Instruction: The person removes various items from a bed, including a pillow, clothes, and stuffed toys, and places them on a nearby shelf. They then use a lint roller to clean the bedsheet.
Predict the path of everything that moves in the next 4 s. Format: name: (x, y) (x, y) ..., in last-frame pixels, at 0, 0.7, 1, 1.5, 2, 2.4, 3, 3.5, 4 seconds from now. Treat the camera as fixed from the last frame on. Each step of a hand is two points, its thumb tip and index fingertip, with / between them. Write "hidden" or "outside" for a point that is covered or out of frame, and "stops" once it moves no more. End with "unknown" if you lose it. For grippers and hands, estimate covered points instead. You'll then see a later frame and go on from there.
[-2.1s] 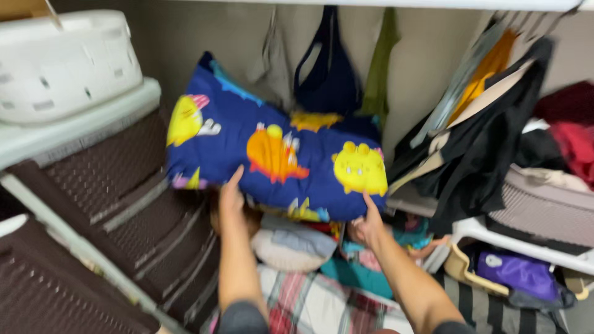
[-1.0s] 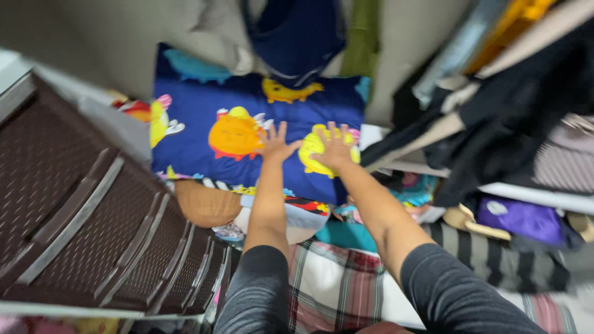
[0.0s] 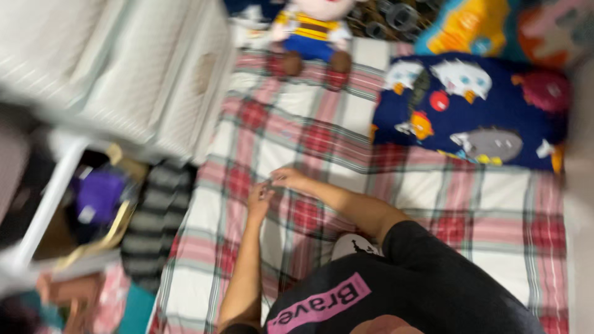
navy pillow with pink, white and grey monsters: (469, 109) (508, 85) (495, 88) (437, 101) (402, 115) (346, 96) outside outside outside
left hand: (273, 191)/(267, 181) (395, 122)/(393, 114) (381, 129)/(376, 137) (341, 129)/(341, 127) (345, 123)/(343, 120) (267, 184)/(266, 171) (49, 147)/(48, 138) outside outside
right hand: (270, 183)/(267, 173) (433, 115)/(433, 120) (427, 126)/(427, 127) (478, 173)/(465, 157) (448, 145)/(435, 137) (401, 137)/(379, 121) outside (26, 14)/(14, 37) outside

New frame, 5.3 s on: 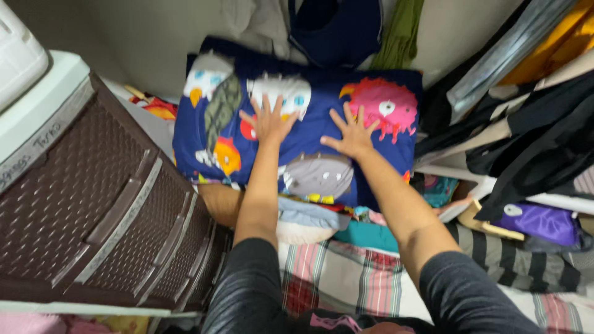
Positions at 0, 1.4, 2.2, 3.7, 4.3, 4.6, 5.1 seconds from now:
navy pillow with pink, white and grey monsters: (297, 128) (308, 142) hidden hidden hidden hidden hidden
left hand: (298, 113)/(279, 94) (338, 151)/(315, 118) outside outside outside outside outside
right hand: (320, 144)/(331, 112) (419, 214)/(433, 172) outside outside outside outside outside

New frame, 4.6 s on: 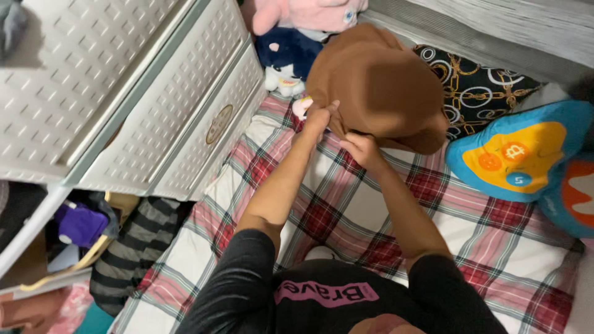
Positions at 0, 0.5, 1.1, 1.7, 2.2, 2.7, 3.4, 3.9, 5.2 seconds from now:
cowboy plush doll with brown hat: (371, 91) (288, 165) outside outside outside outside outside outside outside
left hand: (340, 100)/(339, 98) (216, 186)/(222, 164) outside outside outside outside outside outside outside
right hand: (346, 144)/(349, 145) (294, 172)/(289, 172) (115, 281)/(116, 283) outside outside outside outside outside outside

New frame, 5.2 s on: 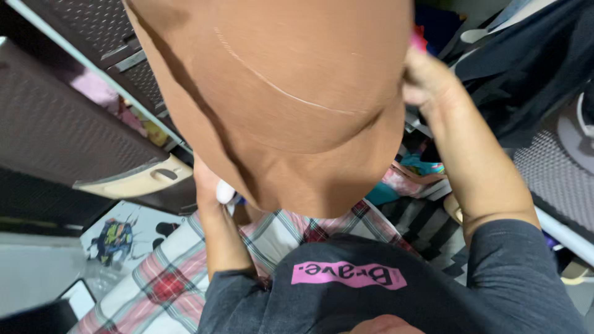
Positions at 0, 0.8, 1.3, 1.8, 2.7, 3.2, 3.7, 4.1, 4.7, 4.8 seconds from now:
cowboy plush doll with brown hat: (283, 102) (302, 28) outside outside outside outside outside outside hidden hidden
left hand: (227, 152)/(207, 131) (251, 64)/(234, 33) outside outside outside outside (240, 29)/(236, 44) (237, 22)/(236, 28) (387, 139)/(400, 120) (427, 207)/(449, 187)
right hand: (375, 60)/(370, 49) (336, 98)/(369, 41) outside (290, 14)/outside (286, 9)/outside (289, 9)/outside (288, 12)/outside (285, 8)/outside (374, 140)/(400, 123) (413, 201)/(446, 192)

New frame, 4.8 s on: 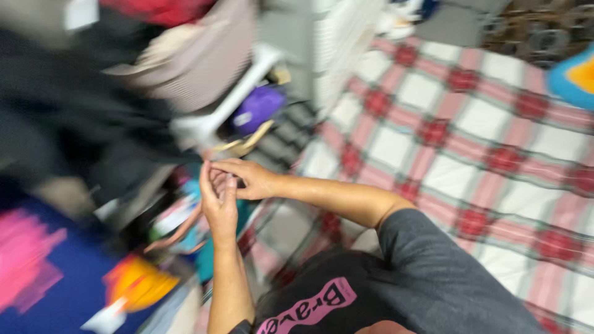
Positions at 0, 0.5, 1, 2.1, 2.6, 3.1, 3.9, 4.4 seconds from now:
blue and yellow triangular cushion: (575, 79) (575, 79) (575, 79) (575, 79) outside (574, 86) (517, 106) (502, 114)
left hand: (232, 180)/(208, 162) (400, 114)/(391, 96) (396, 78)/(391, 70) (556, 60)/(553, 49) (566, 62)/(563, 52) (563, 65)/(561, 54) (576, 56)/(575, 34) (544, 72)/(539, 52)
right hand: (228, 193)/(214, 164) (409, 126)/(408, 106) (438, 93)/(445, 73) (572, 62)/(584, 52) outside outside outside outside

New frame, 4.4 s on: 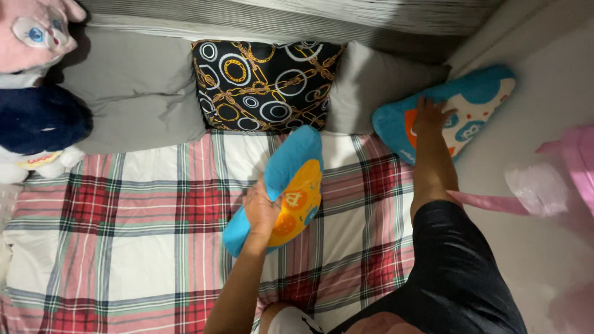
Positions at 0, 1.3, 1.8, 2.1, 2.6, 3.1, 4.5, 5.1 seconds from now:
blue and yellow triangular cushion: (286, 193) (196, 251) outside outside outside hidden hidden hidden
blue, white and orange triangular cushion: (447, 116) (274, 215) (181, 322) outside outside outside hidden hidden
left hand: (283, 195)/(261, 173) (194, 280)/(166, 262) outside outside outside unknown
right hand: (416, 121)/(422, 93) (285, 218)/(277, 211) outside/(170, 329) outside outside unknown

